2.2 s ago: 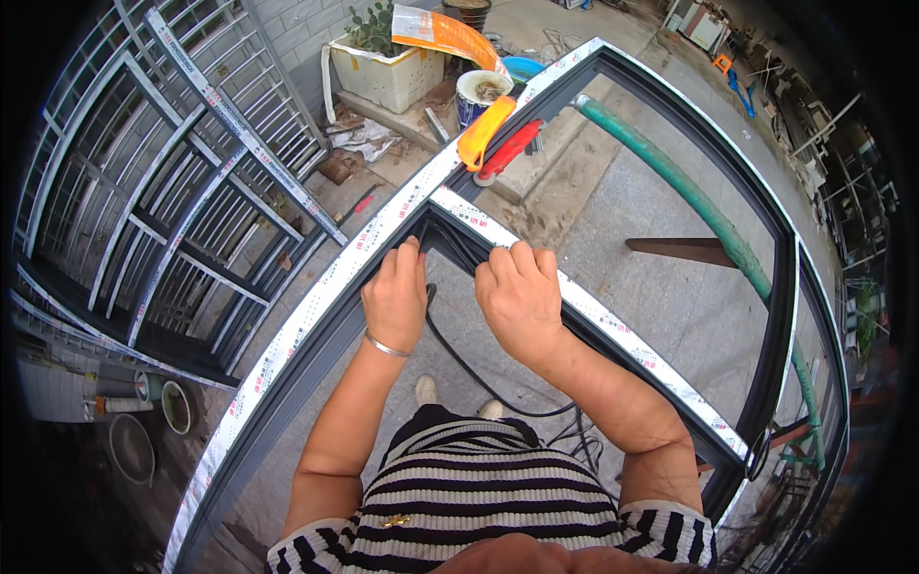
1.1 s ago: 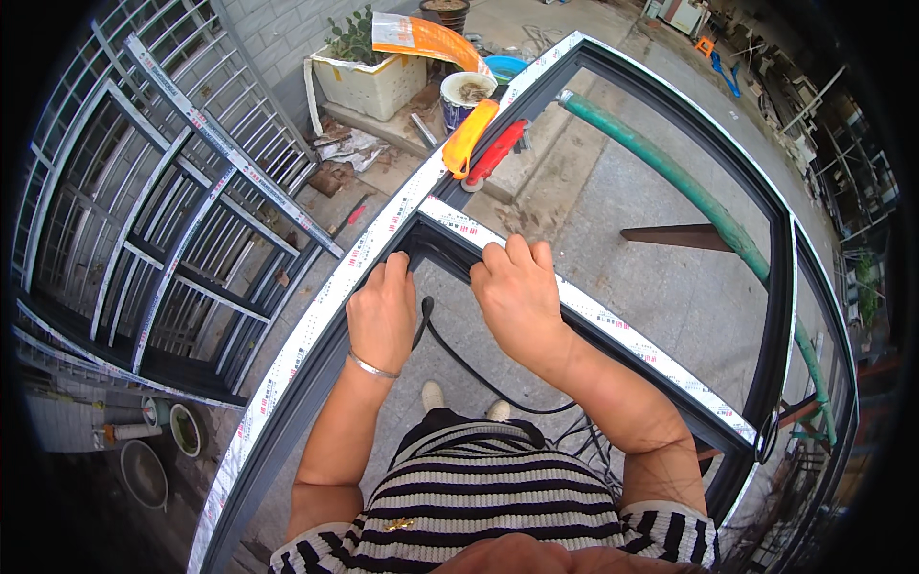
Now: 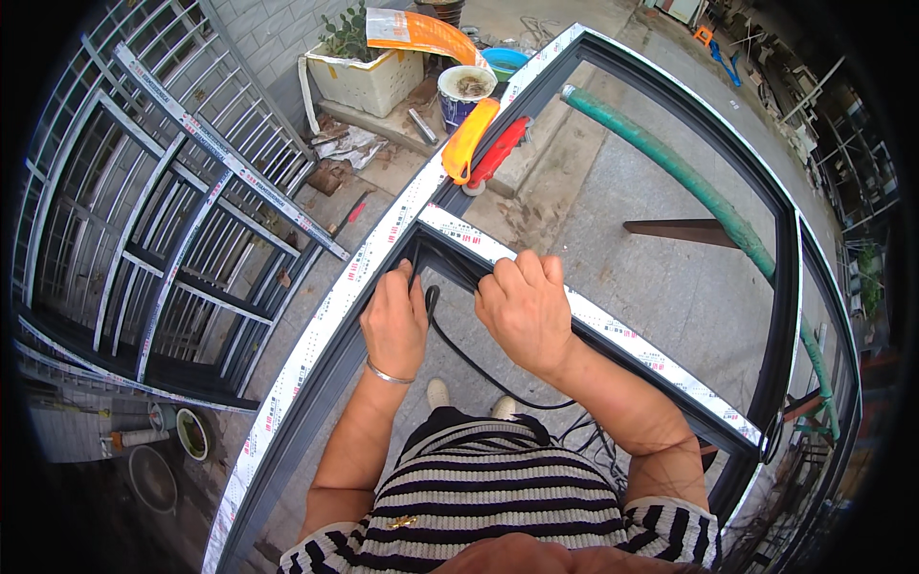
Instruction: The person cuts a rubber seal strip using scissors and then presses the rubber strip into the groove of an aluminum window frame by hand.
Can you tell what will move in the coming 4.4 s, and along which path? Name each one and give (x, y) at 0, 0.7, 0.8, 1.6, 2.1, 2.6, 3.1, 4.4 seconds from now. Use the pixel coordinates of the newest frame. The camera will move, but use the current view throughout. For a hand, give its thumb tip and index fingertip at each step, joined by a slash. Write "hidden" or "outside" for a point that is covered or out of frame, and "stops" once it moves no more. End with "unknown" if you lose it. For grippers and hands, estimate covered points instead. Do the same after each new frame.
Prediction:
black rubber seal strip: (432, 316) (437, 353) (437, 355) (443, 359) (447, 350) (447, 353) (450, 353) (443, 364)
left hand: (415, 280)/(405, 269) (433, 267)/(417, 265) (437, 263)/(420, 261) (456, 263)/(447, 246) (454, 262)/(443, 245) (459, 269)/(438, 248) (462, 268)/(441, 247) (467, 265)/(445, 245)
right hand: (486, 294)/(494, 300) (488, 283)/(485, 258) (487, 282)/(487, 250) (494, 289)/(502, 279) (522, 312)/(550, 264) (522, 300)/(550, 270) (530, 314)/(548, 265) (487, 281)/(517, 245)

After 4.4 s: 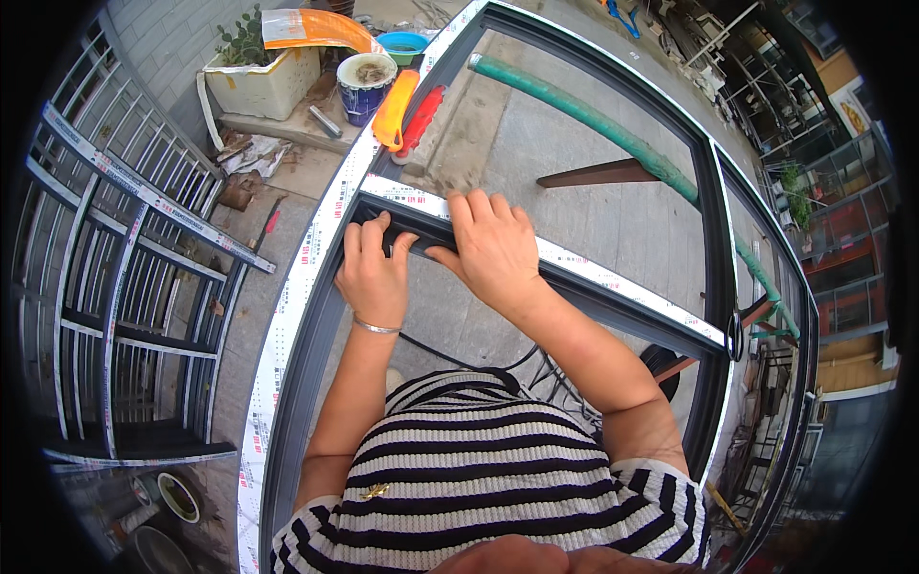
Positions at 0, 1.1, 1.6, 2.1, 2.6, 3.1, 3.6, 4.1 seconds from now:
black rubber seal strip: (408, 339) (398, 349) (400, 347) (400, 341) (402, 328) (402, 310) (377, 352) (334, 363)
left hand: (408, 237)/(383, 221) (384, 250)/(363, 234) (380, 249)/(362, 236) (378, 248)/(359, 237) (367, 247)/(348, 234) (358, 250)/(341, 240) (358, 265)/(337, 250) (351, 387)/(318, 377)
right hand: (431, 247)/(455, 206) (392, 225)/(415, 196) (406, 226)/(417, 188) (452, 230)/(435, 182) (468, 242)/(453, 187) (622, 325)/(647, 275) (347, 314)/(341, 304) (339, 305)/(323, 315)

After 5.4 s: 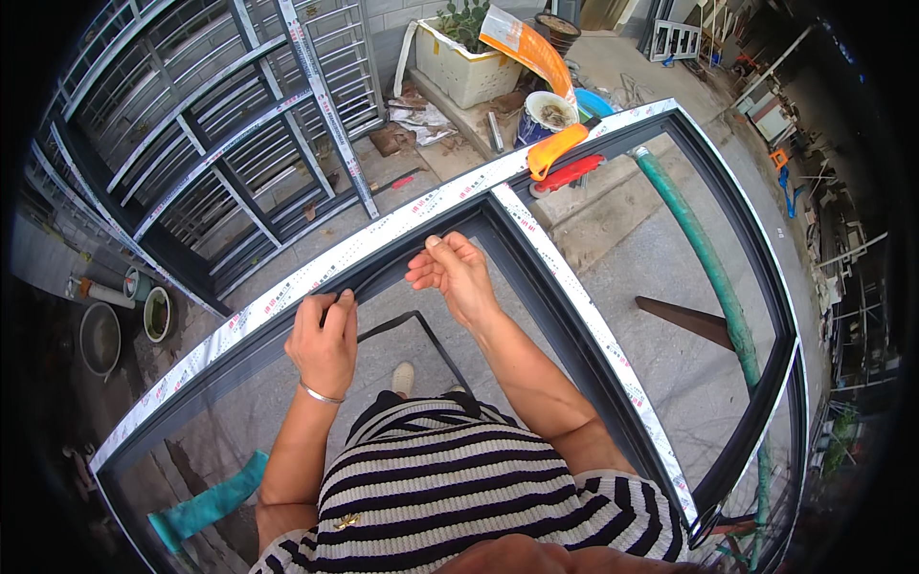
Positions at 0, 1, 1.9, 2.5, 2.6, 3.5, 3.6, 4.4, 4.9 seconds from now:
black rubber seal strip: (366, 278) (389, 264) (406, 257) (406, 338) (406, 337) (413, 328) (415, 328) (422, 313) (398, 309)
left hand: (351, 304)/(347, 296) (371, 273)/(364, 252) (389, 256)/(387, 208) (427, 234)/(419, 193) (432, 231)/(423, 195) (457, 217)/(452, 195) (460, 216)/(455, 194) (388, 294)/(377, 265) (355, 313)/(339, 299)
right hand: (430, 237)/(428, 253) (437, 226)/(431, 242) (441, 252)/(427, 261) (450, 290)/(440, 293) (452, 283)/(442, 286) (450, 278)/(440, 277) (451, 279)/(441, 279) (452, 224)/(432, 249) (447, 225)/(433, 255)

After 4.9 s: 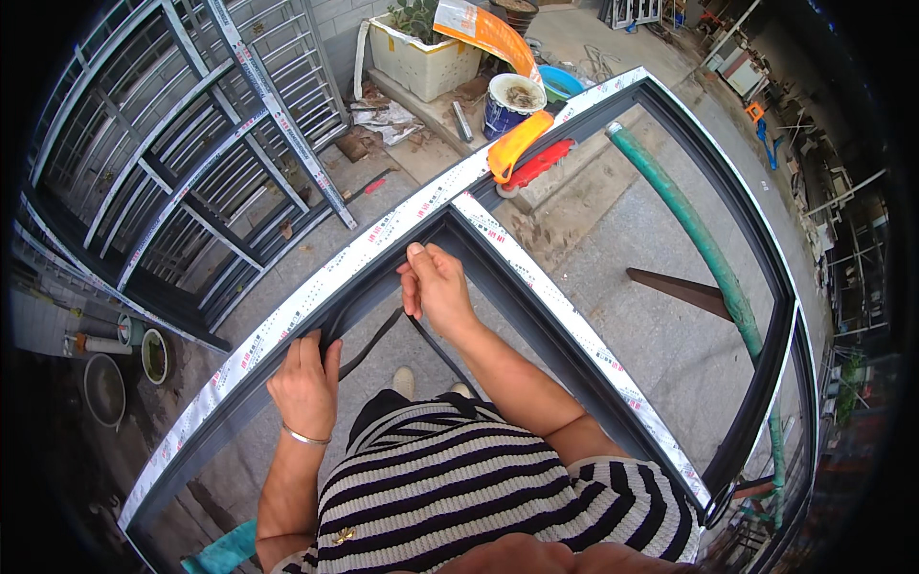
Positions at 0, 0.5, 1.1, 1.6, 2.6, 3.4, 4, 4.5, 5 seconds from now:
black rubber seal strip: (376, 337) (346, 308) (349, 323) (348, 312) (383, 309) (347, 311) (349, 317) (344, 334) (341, 335)
left hand: (334, 347)/(315, 336) (339, 340)/(330, 331) (353, 338)/(337, 328) (359, 318)/(347, 319) (371, 315)/(355, 321) (441, 226)/(433, 215) (462, 252)/(455, 250) (486, 236)/(485, 264) (482, 235)/(485, 268)
right hand: (413, 243)/(404, 275) (419, 242)/(406, 272) (515, 286)/(541, 241) (493, 276)/(498, 244) (496, 268)/(505, 248) (480, 248)/(489, 243) (484, 238)/(494, 225) (510, 262)/(542, 260) (511, 263)/(543, 261)

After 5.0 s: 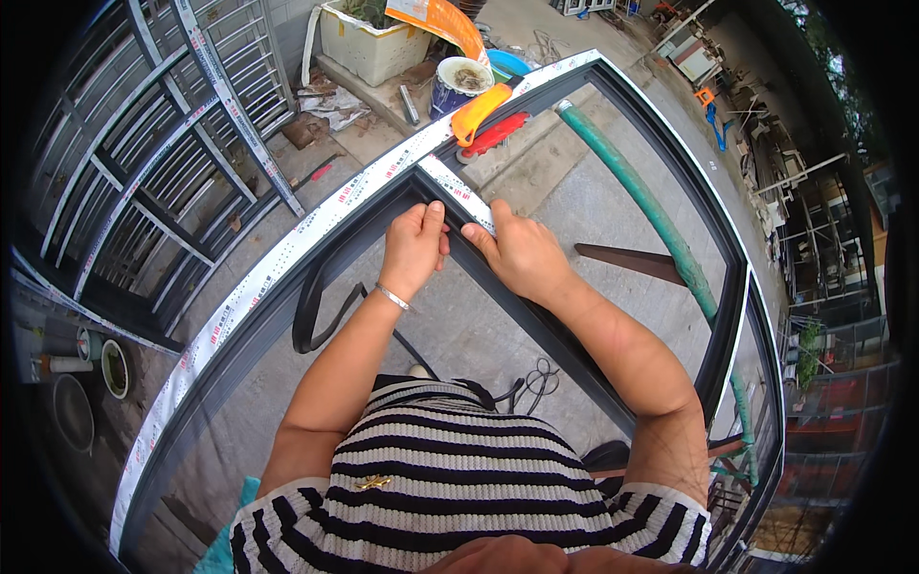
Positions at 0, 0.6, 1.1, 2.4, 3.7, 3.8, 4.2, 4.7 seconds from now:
black rubber seal strip: (304, 313) (305, 309) (305, 324) (305, 317) (356, 316) (356, 323) (325, 320) (259, 356)
left hand: (441, 204)/(445, 236) (456, 217)/(461, 253) (394, 248)/(388, 238) (297, 335)/(287, 320) (313, 286)/(321, 257) (314, 284)/(319, 255) (333, 354)/(312, 343) (266, 369)/(250, 359)
right hand: (472, 228)/(502, 226) (486, 231)/(508, 236) (444, 225)/(477, 193) (430, 208)/(454, 173) (429, 220)/(452, 190) (428, 216)/(451, 186) (427, 215)/(452, 182) (425, 207)/(452, 176)

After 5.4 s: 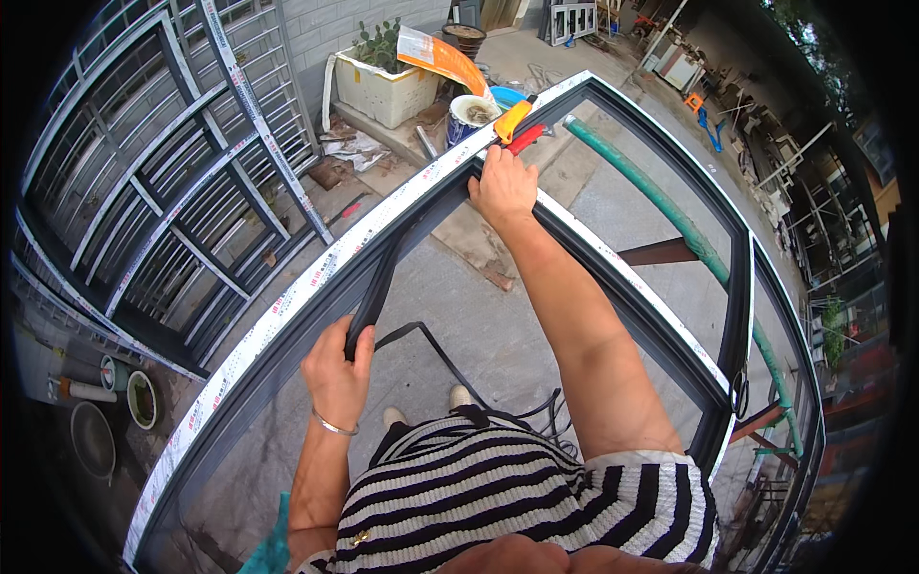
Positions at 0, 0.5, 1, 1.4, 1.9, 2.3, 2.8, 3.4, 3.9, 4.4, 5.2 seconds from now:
black rubber seal strip: (362, 319) (356, 308) (351, 307) (333, 304) (328, 302) (338, 297) (346, 296) (343, 294) (337, 302) (344, 307) (331, 303)
left hand: (368, 330)/(349, 319) (360, 326)/(342, 313) (347, 330)/(330, 317) (333, 322)/(315, 309) (331, 320)/(312, 307) (336, 320)/(325, 309) (340, 322)/(328, 317) (343, 321)/(327, 315) (342, 316)/(324, 312) (351, 318)/(330, 320) (337, 307)/(324, 312)
right hand: (474, 183)/(492, 163) (466, 189)/(482, 185) (440, 188)/(433, 205) (461, 184)/(449, 199) (444, 201)/(441, 206) (374, 265)/(371, 280) (371, 252)/(370, 270) (411, 230)/(416, 211) (403, 234)/(409, 218) (401, 228)/(409, 215) (381, 264)/(380, 223)

